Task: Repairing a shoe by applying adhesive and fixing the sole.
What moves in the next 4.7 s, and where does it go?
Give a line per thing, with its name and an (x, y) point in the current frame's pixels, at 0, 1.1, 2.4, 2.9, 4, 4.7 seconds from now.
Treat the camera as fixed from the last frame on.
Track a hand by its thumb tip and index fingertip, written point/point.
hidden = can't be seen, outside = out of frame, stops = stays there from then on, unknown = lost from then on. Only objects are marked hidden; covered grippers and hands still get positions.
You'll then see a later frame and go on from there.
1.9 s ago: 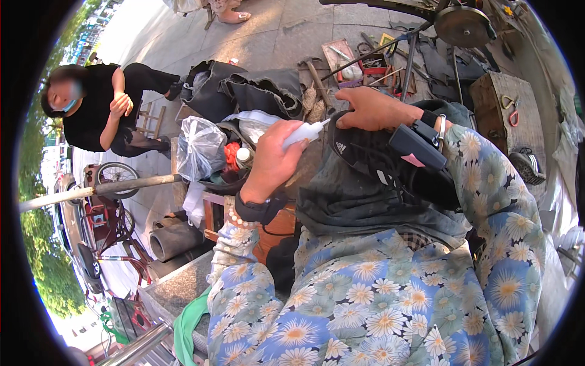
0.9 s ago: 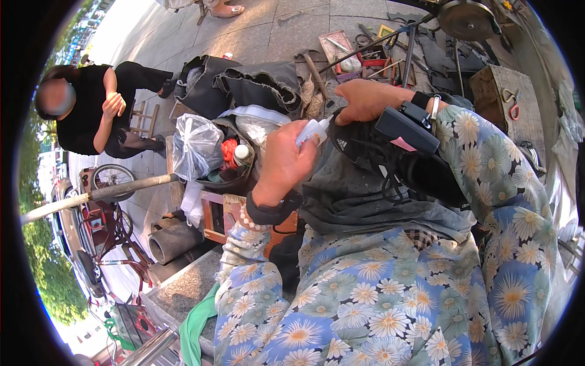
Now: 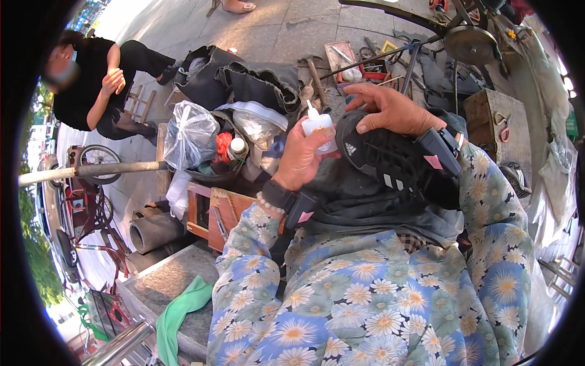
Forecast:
small white glue bottle: (319, 131) (305, 164) (305, 169) (304, 169) (309, 170) (314, 176)
black sneaker with white stripes: (393, 163) (383, 185) (383, 189) (384, 187) (382, 196) (382, 196)
left hand: (328, 131)/(324, 118) (299, 173)/(301, 151) (306, 177)/(305, 157) (304, 178)/(303, 158) (314, 179)/(310, 158) (313, 184)/(312, 163)
right hand: (357, 130)/(344, 90) (345, 159)/(331, 120) (347, 159)/(340, 119) (347, 158)/(342, 120) (356, 169)/(345, 121) (354, 167)/(344, 123)

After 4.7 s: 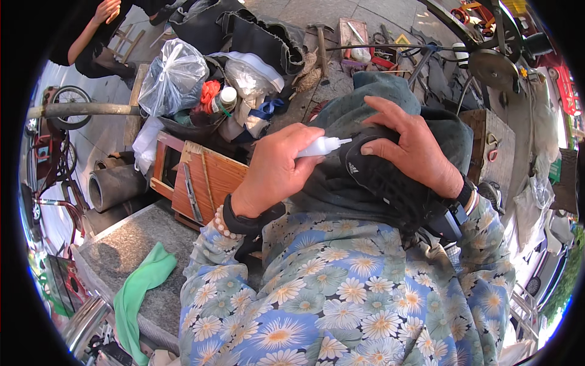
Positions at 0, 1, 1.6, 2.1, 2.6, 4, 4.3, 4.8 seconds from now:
small white glue bottle: (320, 146) (276, 92) (231, 27) hidden hidden hidden hidden hidden
black sneaker with white stripes: (393, 185) (400, 183) (405, 163) (410, 156) (399, 173) (389, 169) (387, 174) (385, 176)
left hand: (316, 156)/(322, 132) (282, 100)/(276, 85) (229, 23)/(227, 23) (234, 29)/(234, 35) (332, 77)/(345, 72) (344, 144)/(348, 112) (339, 142)/(343, 116) (324, 110)/(331, 114)
right hand: (368, 147)/(369, 98) (370, 144)/(371, 99) (368, 137)/(365, 91) (369, 134)/(367, 83) (368, 138)/(360, 85) (363, 131)/(359, 80) (363, 135)/(359, 85) (358, 140)/(357, 82)

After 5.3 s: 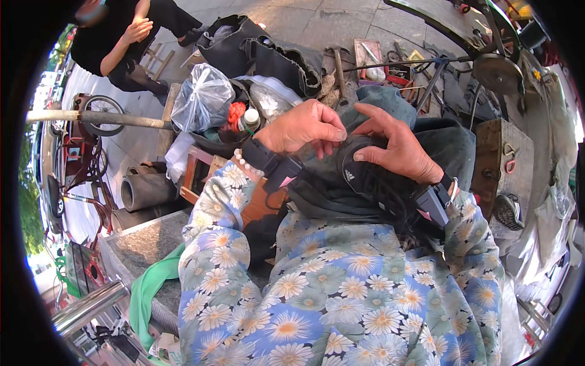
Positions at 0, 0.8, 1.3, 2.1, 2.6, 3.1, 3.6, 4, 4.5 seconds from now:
black sneaker with white stripes: (384, 188) (382, 184) (384, 183) (383, 186) (384, 184) (383, 184) (385, 188) (398, 187) (398, 187)
left hand: (343, 134)/(343, 138) (346, 137)/(343, 139) (346, 140)/(339, 141) (345, 142)/(337, 142) (344, 139)/(339, 141) (340, 141)/(335, 143) (335, 146)/(331, 147) (332, 142)/(327, 142) (324, 143)/(318, 146)
right hand: (358, 158)/(357, 104) (362, 147)/(356, 105) (369, 126)/(357, 107) (372, 124)/(358, 108) (372, 124)/(358, 108) (365, 139)/(355, 108) (358, 139)/(359, 107) (405, 93)/(406, 73) (448, 36)/(451, 24)

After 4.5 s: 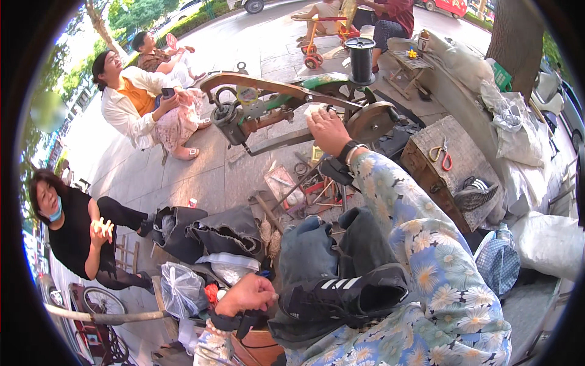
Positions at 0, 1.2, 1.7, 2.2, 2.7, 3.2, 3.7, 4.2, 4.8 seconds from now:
right hand: (315, 131)/(310, 116) (326, 132)/(321, 125) (322, 128)/(321, 126) (347, 134)/(327, 147) (350, 160)/(323, 172) (307, 144)/(300, 116) (302, 137)/(300, 122) (305, 144)/(300, 128) (326, 223)/(310, 210)

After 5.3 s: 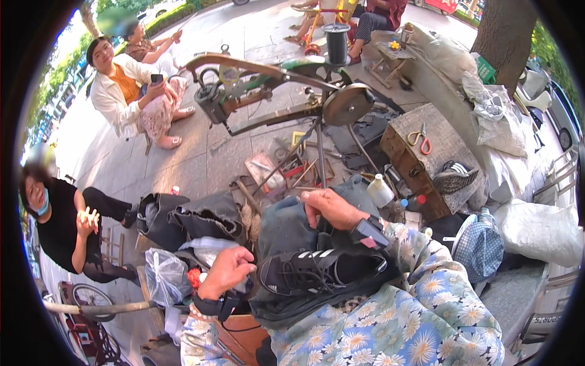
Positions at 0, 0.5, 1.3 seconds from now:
right hand: (305, 195)/(307, 215) (344, 175)/(340, 179) (399, 181)/(377, 180)

